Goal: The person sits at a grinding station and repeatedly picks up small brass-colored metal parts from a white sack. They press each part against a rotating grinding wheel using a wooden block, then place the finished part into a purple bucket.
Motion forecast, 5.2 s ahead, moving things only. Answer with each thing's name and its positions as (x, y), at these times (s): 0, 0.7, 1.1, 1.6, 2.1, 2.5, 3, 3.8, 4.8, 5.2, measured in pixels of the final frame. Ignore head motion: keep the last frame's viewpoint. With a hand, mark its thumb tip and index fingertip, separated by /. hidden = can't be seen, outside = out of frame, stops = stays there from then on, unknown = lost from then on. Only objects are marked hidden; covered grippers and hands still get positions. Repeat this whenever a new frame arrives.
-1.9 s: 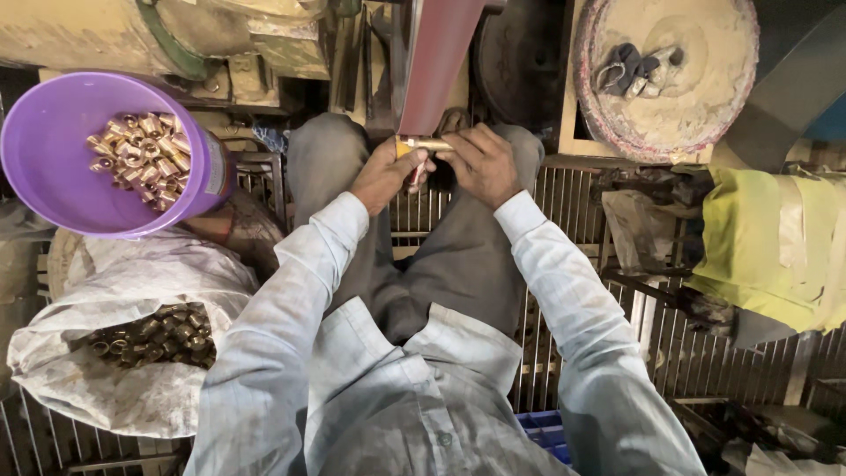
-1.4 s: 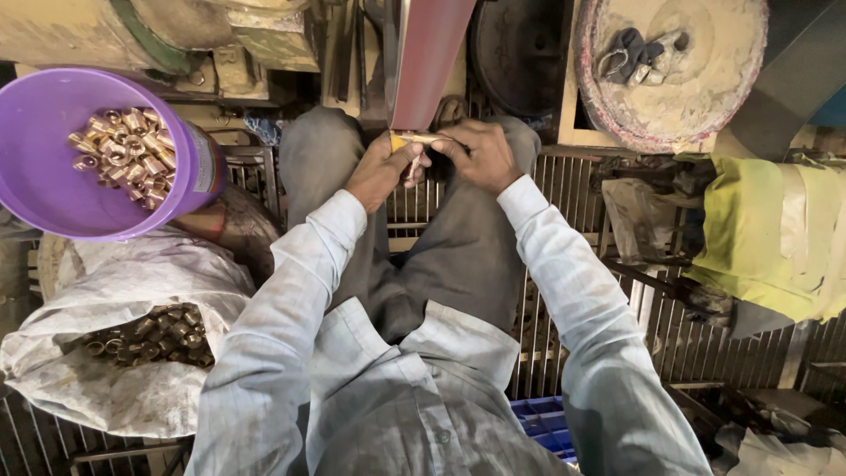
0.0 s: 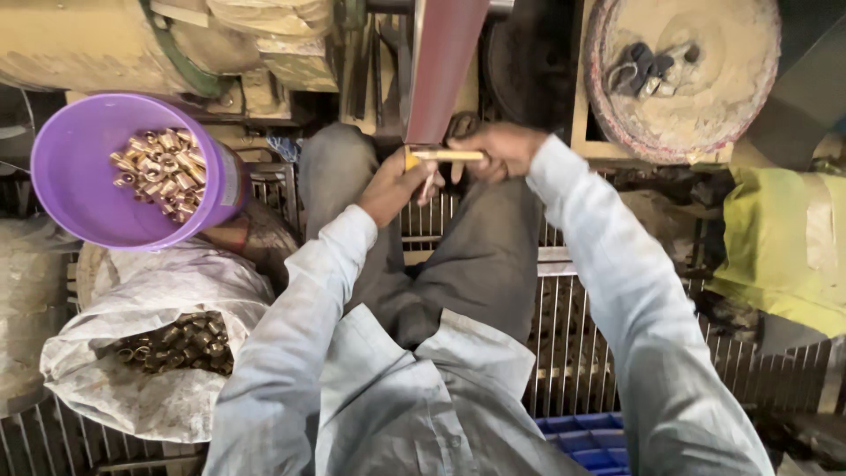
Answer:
brass holding rod: (457, 156) (468, 294) (469, 281) (448, 163) (449, 147) (449, 148) (449, 172) (365, 300) (376, 318) (380, 324)
yellow block with cloth pad: (411, 161) (424, 292) (423, 280) (412, 165) (412, 154) (413, 156) (404, 170) (145, 212) hidden hidden
small brass fitting: (422, 155) (439, 291) (438, 277) (422, 160) (421, 146) (422, 147) (415, 164) hidden hidden hidden
left hand: (432, 162)/(437, 157) (447, 309)/(453, 268) (445, 295)/(449, 256) (430, 168)/(439, 164) (433, 154)/(440, 153) (433, 154)/(439, 150) (425, 176)/(430, 163) (157, 218)/(144, 216) (200, 329)/(179, 330) (238, 325)/(229, 311)
right hand: (451, 142)/(457, 167) (490, 272)/(476, 280) (488, 271)/(485, 272) (458, 170)/(459, 155) (452, 156)/(456, 140) (452, 148)/(459, 148) (451, 156)/(454, 188) (371, 313)/(386, 316) (378, 337)/(380, 328) (382, 345)/(383, 325)

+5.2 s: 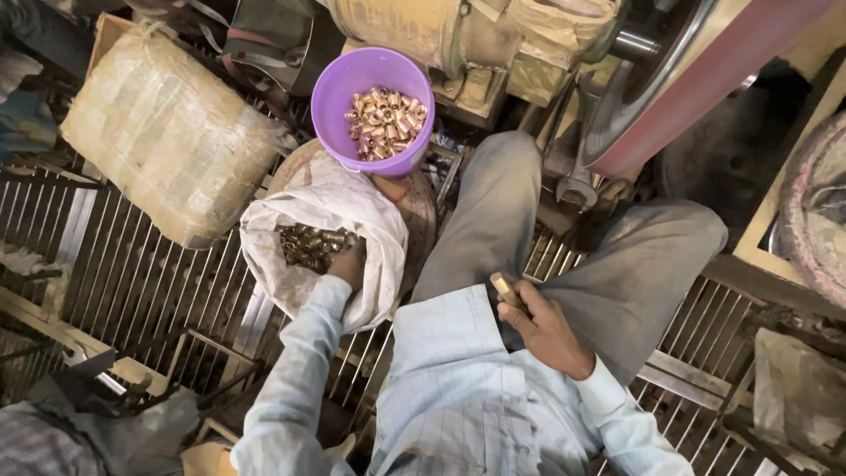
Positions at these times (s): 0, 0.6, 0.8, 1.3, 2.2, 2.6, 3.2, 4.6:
brass holding rod: (508, 292) (511, 296) (512, 295) (515, 296) (561, 301) (571, 301) (560, 307) (559, 301)
yellow block with cloth pad: hidden hidden hidden (328, 251) (500, 310) (495, 317) (503, 313) (540, 279)
small brass fitting: hidden hidden hidden hidden (529, 321) (521, 283) (533, 285) (541, 289)
left hand: (364, 256)/(365, 242) (355, 247)/(355, 243) (354, 249)/(358, 244) (348, 248)/(335, 237) (526, 335)/(530, 318) (511, 286)/(524, 281) (522, 289)/(526, 279) (535, 272)/(537, 270)
right hand: (502, 309)/(507, 296) (508, 311)/(516, 303) (509, 311)/(517, 304) (514, 311)/(521, 293) (545, 307)/(557, 299) (563, 308)/(582, 297) (560, 316)/(574, 299) (564, 313)/(567, 293)

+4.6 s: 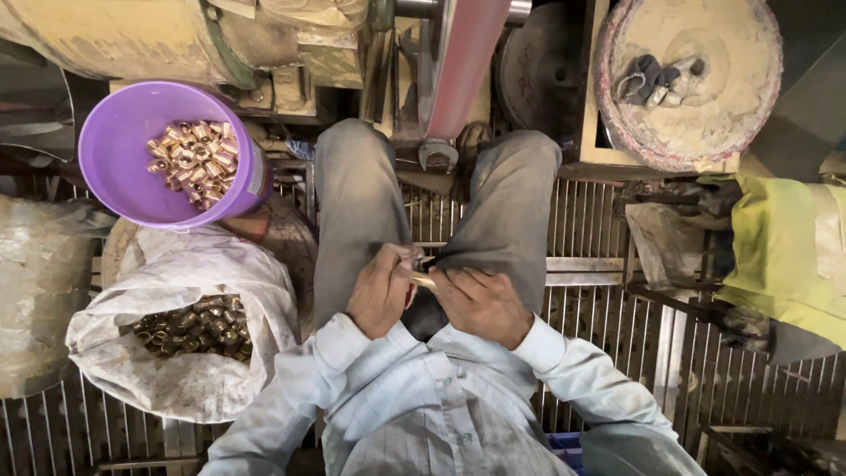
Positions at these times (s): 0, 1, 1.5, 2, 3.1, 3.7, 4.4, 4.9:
brass holding rod: (431, 283) (450, 275) (473, 286) (469, 264) (467, 144) stops
yellow block with cloth pad: (411, 264) (396, 271) (356, 274) (416, 259) (430, 148) stops
small brass fitting: (414, 276) (419, 265) (444, 276) (433, 258) (441, 142) stops
left hand: (402, 260)/(405, 257) (383, 252)/(396, 248) (365, 284)/(352, 250) (429, 277)/(432, 240) (443, 151)/(448, 150) stops
right hand: (441, 291)/(434, 273) (438, 288)/(435, 269) (467, 297)/(475, 271) (461, 278)/(459, 258) (467, 152)/(469, 135) (465, 149)/(467, 137) (466, 147)/(464, 143) (469, 141)/(473, 158)

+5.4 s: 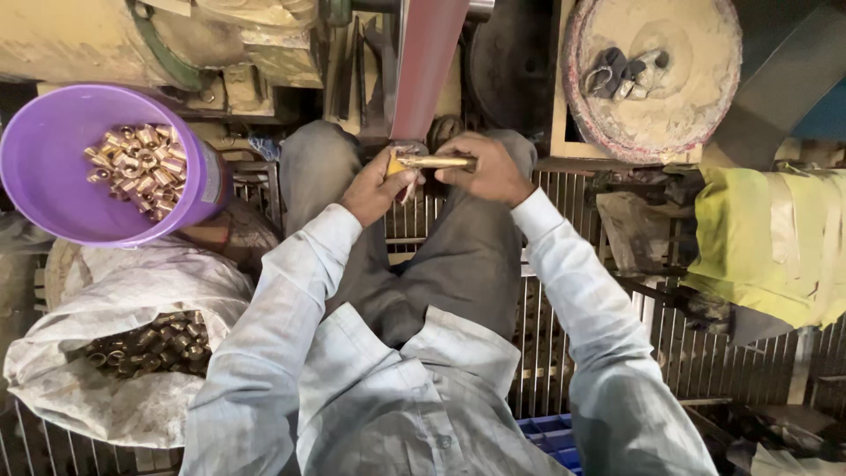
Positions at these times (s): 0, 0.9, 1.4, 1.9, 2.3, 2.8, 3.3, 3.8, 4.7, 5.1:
brass holding rod: (444, 163) (432, 148) (435, 148) (435, 153) (440, 184) (431, 150) stops
yellow block with cloth pad: (395, 165) (397, 152) (397, 151) (397, 156) (398, 184) (396, 155) stops
small brass fitting: (410, 161) (407, 146) (409, 146) (409, 150) (413, 182) (407, 148) stops
left hand: (410, 172)/(418, 153) (411, 155)/(419, 150) (411, 153)/(418, 152) (413, 161)/(422, 152) (413, 195)/(422, 164) (412, 159)/(420, 153) stops
right hand: (440, 177)/(439, 161) (436, 157)/(439, 140) (434, 150)/(435, 144) (438, 147)/(444, 164) (447, 193)/(448, 171) (437, 158)/(437, 139) (435, 154)/(438, 138) (438, 141)/(439, 154) (431, 157)/(435, 136) (431, 149)/(430, 141)

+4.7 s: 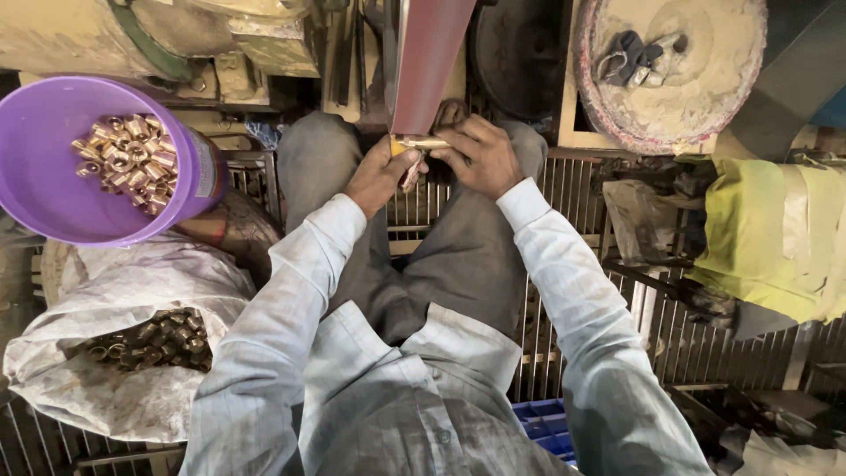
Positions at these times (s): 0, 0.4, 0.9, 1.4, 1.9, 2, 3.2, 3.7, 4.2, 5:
brass holding rod: (435, 143) (438, 142) (440, 147) (432, 142) (437, 153) (425, 177) (370, 293) (365, 301) stops
yellow block with cloth pad: (398, 148) (400, 148) (398, 150) (396, 149) (396, 153) (382, 168) (18, 248) hidden hidden hidden
small brass fitting: (408, 140) (410, 140) (408, 143) (405, 140) (406, 147) (395, 163) hidden hidden hidden hidden
left hand: (415, 152)/(422, 146) (415, 152)/(421, 146) (413, 155)/(422, 148) (413, 151)/(422, 146) (413, 155)/(419, 148) (400, 172)/(410, 159) outside (160, 310)/(164, 320) (154, 301)/(138, 305) (164, 335)/(161, 331)
right hand: (435, 154)/(439, 132) (435, 146)/(435, 137) (436, 143)/(443, 165) (438, 153)/(440, 133) (441, 135)/(446, 168) (434, 166)/(433, 198) (379, 307)/(378, 289) (374, 316)/(373, 308) (373, 318)/(376, 307) (368, 317)/(365, 301)

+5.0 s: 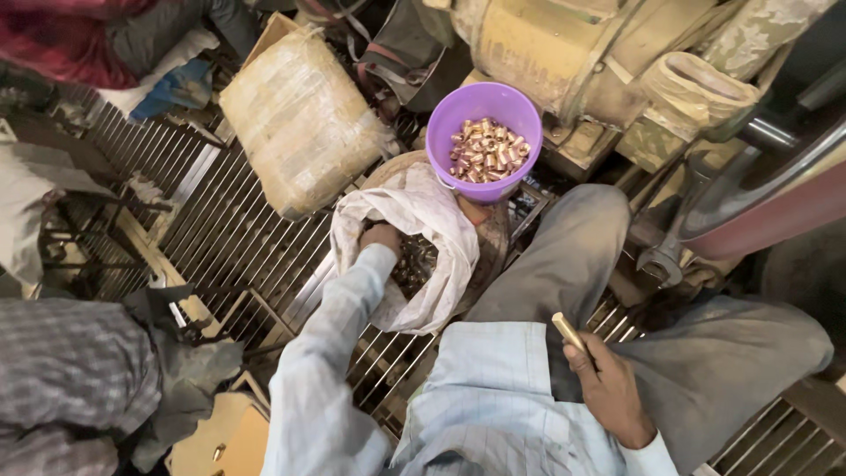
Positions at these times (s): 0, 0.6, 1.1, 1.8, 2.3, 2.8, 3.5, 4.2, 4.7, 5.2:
brass holding rod: (568, 332) (581, 325) (621, 351) (649, 353) (641, 357) (669, 368) (659, 356) (714, 356) (746, 287) (742, 282)
yellow block with cloth pad: hidden (526, 309) (570, 322) (618, 334) (637, 331) (639, 335) (637, 326) (664, 315) (698, 265) (698, 262)
small brass fitting: hidden (550, 292) (602, 327) (635, 338) (636, 344) (652, 345) (648, 333) (684, 323) (718, 269) (716, 264)
left hand: (395, 238)/(394, 234) (534, 288)/(547, 286) (591, 327)/(603, 320) (642, 315)/(623, 328) (652, 321)/(638, 325) (658, 319)/(656, 320) (651, 298)/(652, 325) (670, 326)/(688, 316) (710, 273)/(719, 279) (711, 269)/(714, 281)
right hand: (570, 347)/(571, 335) (579, 344)/(596, 325) (612, 363)/(635, 347) (639, 357)/(658, 346) (648, 358)/(632, 367) (652, 366)/(663, 352) (665, 363)/(644, 370) (702, 362)/(716, 347) (747, 296)/(766, 284) (743, 291)/(758, 279)

